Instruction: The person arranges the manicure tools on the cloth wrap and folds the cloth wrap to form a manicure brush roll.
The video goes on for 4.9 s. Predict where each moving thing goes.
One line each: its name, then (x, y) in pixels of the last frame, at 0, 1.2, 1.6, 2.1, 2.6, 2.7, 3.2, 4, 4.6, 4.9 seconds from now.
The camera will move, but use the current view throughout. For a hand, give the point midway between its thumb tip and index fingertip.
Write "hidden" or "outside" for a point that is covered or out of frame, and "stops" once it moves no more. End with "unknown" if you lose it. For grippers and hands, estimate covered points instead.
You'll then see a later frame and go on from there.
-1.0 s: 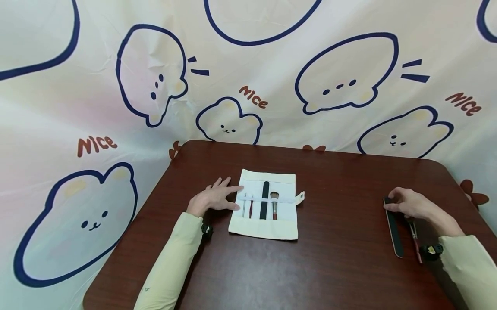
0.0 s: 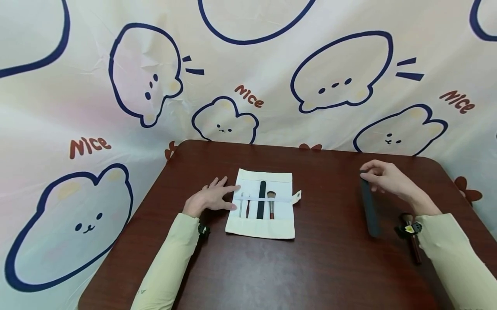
black nail file: (370, 205) (295, 175) (288, 177) (285, 177) (280, 178) (279, 178) (280, 179) (287, 185) (287, 198) (286, 202)
right hand: (356, 173) (303, 151) (294, 153) (287, 154) (275, 159) (275, 159) (275, 160) (282, 165) (281, 174) (280, 180)

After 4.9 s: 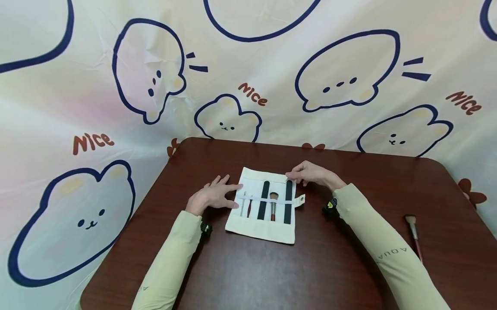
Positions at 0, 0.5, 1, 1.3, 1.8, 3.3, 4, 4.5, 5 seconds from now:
red-handled brush: (415, 238) (415, 238) (415, 238) (415, 238) (415, 238) (400, 224) (358, 200) (330, 184) (311, 179)
right hand: (282, 179) (291, 176) (330, 186) (355, 195) (387, 202) (386, 202) (350, 180) (326, 167) (309, 160)

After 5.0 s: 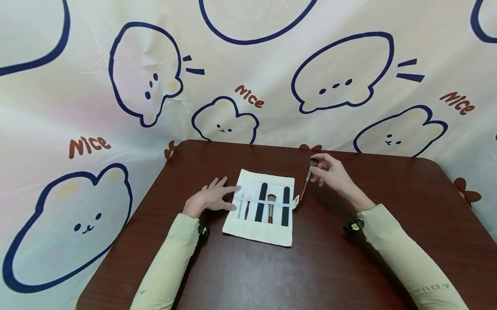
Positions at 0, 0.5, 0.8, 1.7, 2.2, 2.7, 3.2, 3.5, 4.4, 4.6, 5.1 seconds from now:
red-handled brush: (308, 180) (297, 175) (287, 177) (279, 190) (278, 195) (278, 206) (278, 208) (278, 210) (278, 211) stops
right hand: (306, 161) (295, 156) (286, 160) (275, 177) (273, 179) (272, 189) (273, 193) (274, 196) (273, 197) (275, 197) (276, 200)

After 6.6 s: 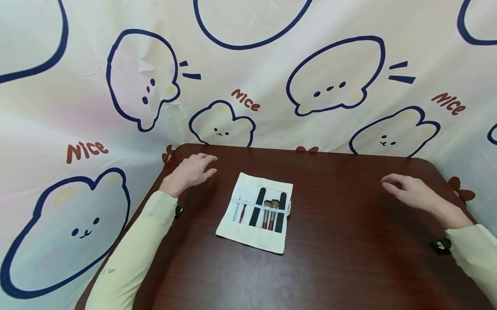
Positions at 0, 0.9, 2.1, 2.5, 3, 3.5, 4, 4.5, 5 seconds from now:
white cloth wrap: (256, 212) (257, 213) (284, 235) (294, 234) (298, 232) (297, 233) (296, 232) (299, 228) (299, 227)
left hand: (211, 165) (233, 188) (243, 242) (260, 250) (268, 261) (258, 262) (259, 256) (260, 232) (259, 224)
right hand: (376, 183) (401, 205) (354, 221) (333, 235) (322, 260) (327, 271) (338, 266) (332, 236) (326, 230)

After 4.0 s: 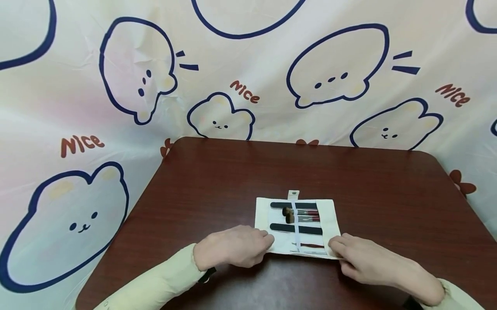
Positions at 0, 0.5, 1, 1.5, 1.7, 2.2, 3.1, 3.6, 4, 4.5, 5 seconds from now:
white cloth wrap: (296, 226) (299, 222) (298, 221) (299, 222) (297, 222) (298, 223) (300, 214) (297, 209) stops
left hand: (258, 251) (259, 226) (258, 218) (269, 225) (281, 241) (282, 243) (275, 206) (272, 197) (268, 199) (276, 194) (283, 191)
right hand: (337, 260) (331, 231) (326, 224) (324, 225) (317, 231) (315, 241) (317, 212) (316, 202) (313, 200) (313, 201) (305, 204)

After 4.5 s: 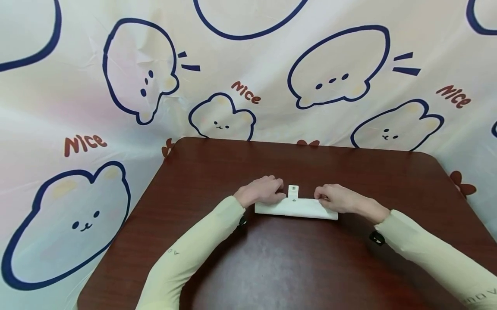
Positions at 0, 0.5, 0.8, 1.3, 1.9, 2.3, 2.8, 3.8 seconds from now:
left hand: (277, 194) (284, 192) (283, 191) (283, 195) (279, 205) stops
right hand: (313, 201) (306, 204) (297, 203) (291, 200) (292, 202) (288, 200) (287, 200) unknown

